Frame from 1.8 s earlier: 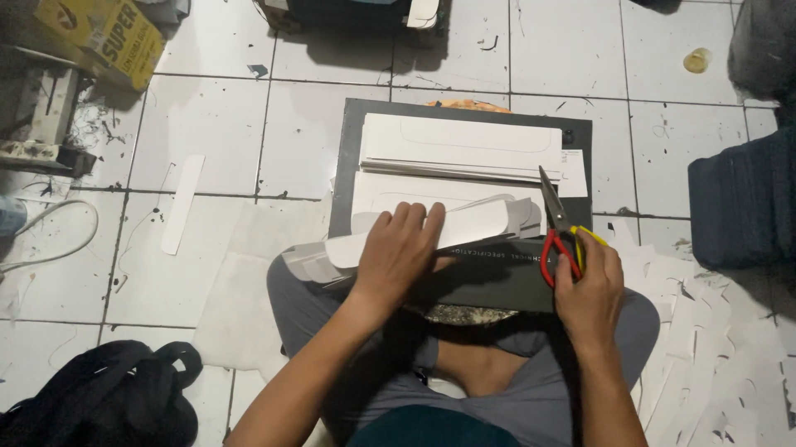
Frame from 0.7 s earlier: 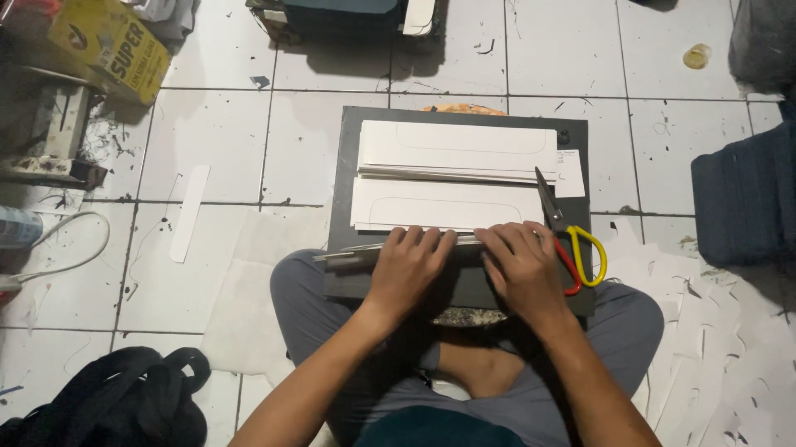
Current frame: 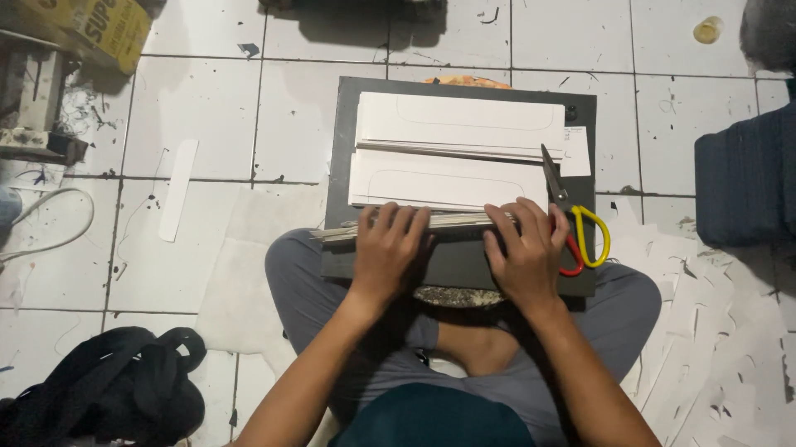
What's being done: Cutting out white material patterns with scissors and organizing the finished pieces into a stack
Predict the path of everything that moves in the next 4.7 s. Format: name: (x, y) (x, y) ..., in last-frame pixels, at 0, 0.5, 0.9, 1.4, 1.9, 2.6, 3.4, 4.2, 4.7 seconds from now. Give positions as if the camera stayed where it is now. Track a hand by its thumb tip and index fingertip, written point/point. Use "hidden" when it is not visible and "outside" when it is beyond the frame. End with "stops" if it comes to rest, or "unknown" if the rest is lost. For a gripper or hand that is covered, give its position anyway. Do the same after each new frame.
bundle of white cut strips: (433, 225) (431, 230) (434, 230) (430, 233) (425, 238) (413, 227) (411, 245) (393, 250) (394, 256)
white cut strip: hidden hidden hidden hidden hidden hidden hidden (469, 213) (456, 200)
left hand: (432, 229)/(428, 210) (401, 243)/(395, 220) (399, 244)/(399, 223) (383, 246)/(377, 214) (373, 247)/(373, 216) (432, 259)/(443, 233) (438, 274)/(419, 277) (418, 263)/(402, 270) (411, 266)/(414, 256)
right hand: (488, 228)/(487, 206) (478, 241)/(491, 213) (479, 240)/(486, 216) (484, 245)/(486, 223) (478, 253)/(481, 236) (436, 327)/(448, 288) (444, 281)/(457, 272) (470, 251)/(489, 237) (490, 247)/(490, 240)

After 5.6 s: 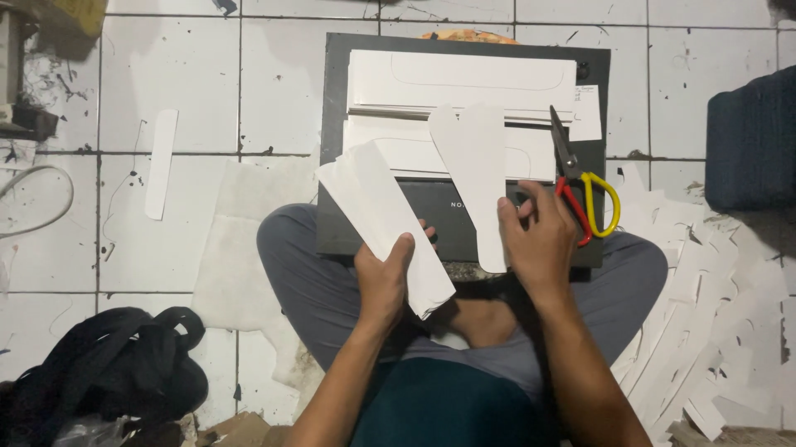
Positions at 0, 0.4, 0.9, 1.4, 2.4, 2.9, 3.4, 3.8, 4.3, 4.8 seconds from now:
bundle of white cut strips: (387, 226) (404, 219) (388, 214) (404, 215) (397, 226) (400, 225) (407, 224) (397, 229) stops
white cut strip: hidden (434, 221) (497, 186) (492, 180) hidden hidden hidden hidden hidden hidden
left hand: (409, 236)/(405, 227) (450, 239)/(422, 241) (427, 228)/(408, 233) (459, 231)/(424, 227) (422, 241)/(422, 228) (443, 237)/(426, 246) (431, 240)/(416, 243) (410, 235)/(412, 227) (428, 234)/(420, 237) (443, 246)/(422, 251)
right hand: (503, 201)/(518, 188) (451, 235)/(451, 235) (508, 195)/(525, 182) (468, 229)/(465, 226) (506, 208)/(520, 186) (465, 233)/(468, 226) (448, 235)/(453, 227) (505, 200)/(518, 182) (469, 223)/(472, 221) (450, 238)/(455, 239)

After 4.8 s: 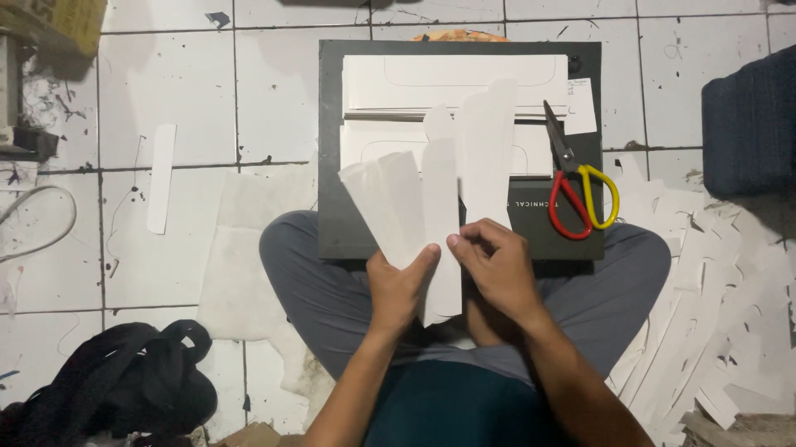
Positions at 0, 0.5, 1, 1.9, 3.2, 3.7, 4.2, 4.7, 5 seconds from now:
white cut strip: hidden hidden hidden hidden (443, 235) (498, 191) hidden hidden hidden
white cut strip: hidden hidden hidden hidden hidden hidden hidden (441, 233) (491, 194)
left hand: (442, 246)/(422, 253) (438, 245)/(425, 250) (421, 245)/(412, 248) (440, 243)/(434, 244) (448, 236)/(428, 248) (413, 237)/(418, 227) (412, 238)/(419, 228) (450, 240)/(428, 246) (414, 234)/(410, 241)
right hand: (449, 239)/(455, 239) (468, 233)/(473, 223) (504, 200)/(521, 190) (467, 228)/(472, 227) (458, 234)/(461, 225) (511, 191)/(544, 165) (497, 198)/(505, 192) (448, 236)/(454, 237) (499, 194)/(521, 182)

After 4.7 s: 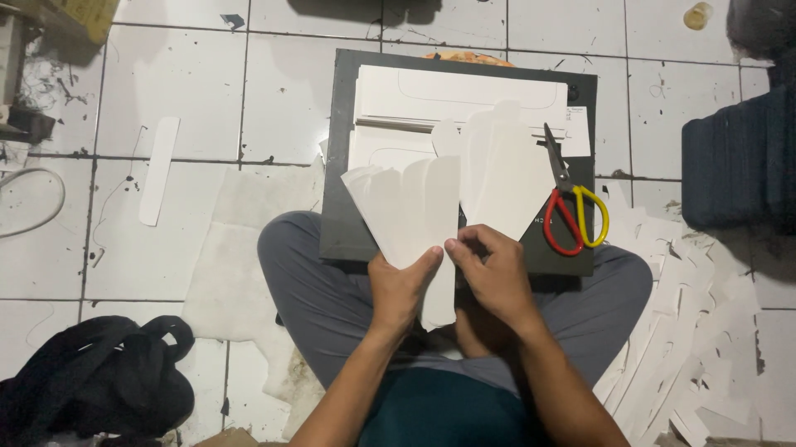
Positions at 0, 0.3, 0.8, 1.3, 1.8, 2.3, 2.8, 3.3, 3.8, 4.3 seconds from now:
white cut strip: (442, 241) (492, 206) hidden hidden hidden hidden hidden hidden hidden hidden
white cut strip: hidden hidden hidden (430, 242) (492, 208) hidden hidden hidden hidden hidden
white cut strip: hidden hidden hidden hidden hidden hidden hidden (430, 240) (451, 246) hidden
left hand: (452, 247)/(428, 252) (415, 240)/(410, 247) (434, 244)/(429, 243) (437, 246)/(427, 250) (407, 238)/(418, 234) (414, 242)/(426, 237) (462, 254)/(440, 261) (431, 237)/(417, 254) (448, 252)/(429, 261) (434, 249)/(421, 258)
right hand: (448, 244)/(453, 245) (500, 206)/(521, 196) (465, 232)/(468, 236) (445, 244)/(447, 231) (511, 199)/(538, 182) (480, 219)/(479, 222) (459, 247)/(462, 249) (508, 208)/(506, 210) (454, 252)/(460, 253) (465, 242)/(474, 218)

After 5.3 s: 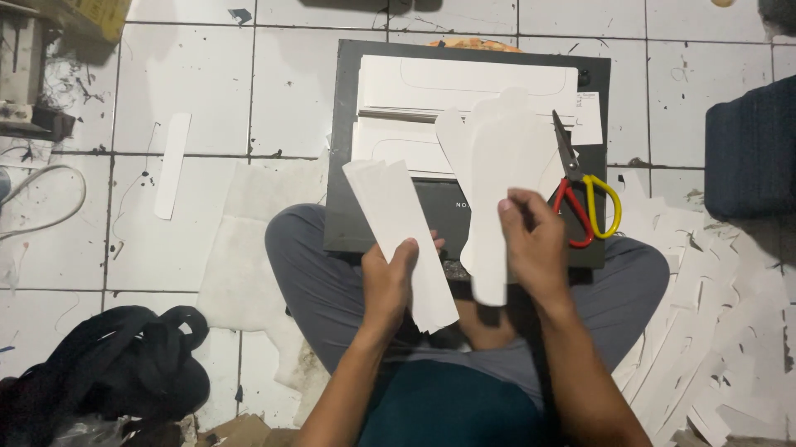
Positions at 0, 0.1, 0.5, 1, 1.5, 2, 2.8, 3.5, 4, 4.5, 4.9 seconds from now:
white cut strip: (490, 217) (519, 203) hidden hidden hidden hidden hidden hidden hidden hidden hidden
white cut strip: hidden hidden hidden (432, 240) (506, 199) hidden hidden hidden hidden hidden hidden
white cut strip: hidden hidden hidden hidden hidden hidden hidden hidden hidden (429, 246) (497, 204)
left hand: (414, 240)/(422, 240) (418, 240)/(414, 244) (436, 240)/(435, 243) (437, 242)/(424, 250) (427, 236)/(424, 246) (408, 237)/(425, 225) (412, 235)/(427, 226) (416, 240)/(428, 229) (432, 243)/(436, 244) (438, 247)/(429, 256) (423, 244)/(433, 228)
right hand: (505, 206)/(503, 198) (511, 188)/(541, 165) (477, 221)/(473, 220) (452, 238)/(457, 214) (500, 194)/(528, 166) (515, 196)/(521, 182) (518, 194)/(530, 176) (528, 192)/(526, 179) (473, 228)/(472, 228) (454, 237)/(459, 220) (517, 197)/(511, 202)

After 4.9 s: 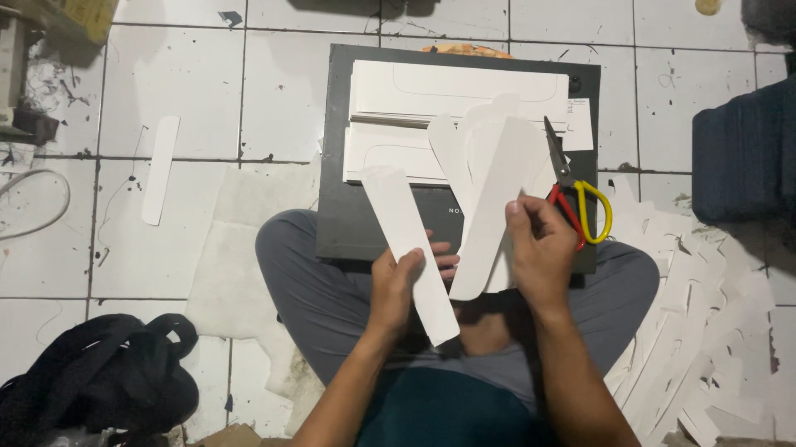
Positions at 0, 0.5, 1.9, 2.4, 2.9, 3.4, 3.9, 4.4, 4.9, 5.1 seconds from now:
bundle of white cut strips: (412, 251) (420, 249) (419, 238) (430, 244) (414, 240) (430, 244) (425, 236) (387, 234) (411, 236) (408, 240)
white cut strip: hidden hidden hidden (451, 249) (516, 212) hidden hidden hidden hidden hidden
white cut strip: hidden hidden hidden hidden hidden (450, 248) (463, 243) (497, 214) hidden hidden
white cut strip: hidden hidden hidden hidden hidden hidden hidden hidden (489, 230) (501, 213)
left hand: (419, 250)/(428, 233) (454, 256)/(441, 266) (427, 238)/(435, 228) (457, 254)/(442, 262) (426, 245)/(432, 233) (466, 255)/(447, 267) (447, 239)/(441, 262) (394, 237)/(402, 239) (432, 249)/(436, 252) (418, 250)/(431, 249)
right hand: (512, 202)/(506, 207) (445, 248)/(445, 242) (529, 200)/(533, 202) (459, 246)/(462, 248) (516, 215)/(540, 192) (461, 244)/(463, 244) (474, 236)/(473, 234) (521, 208)/(560, 184) (503, 230)/(506, 220) (515, 210)/(556, 181)

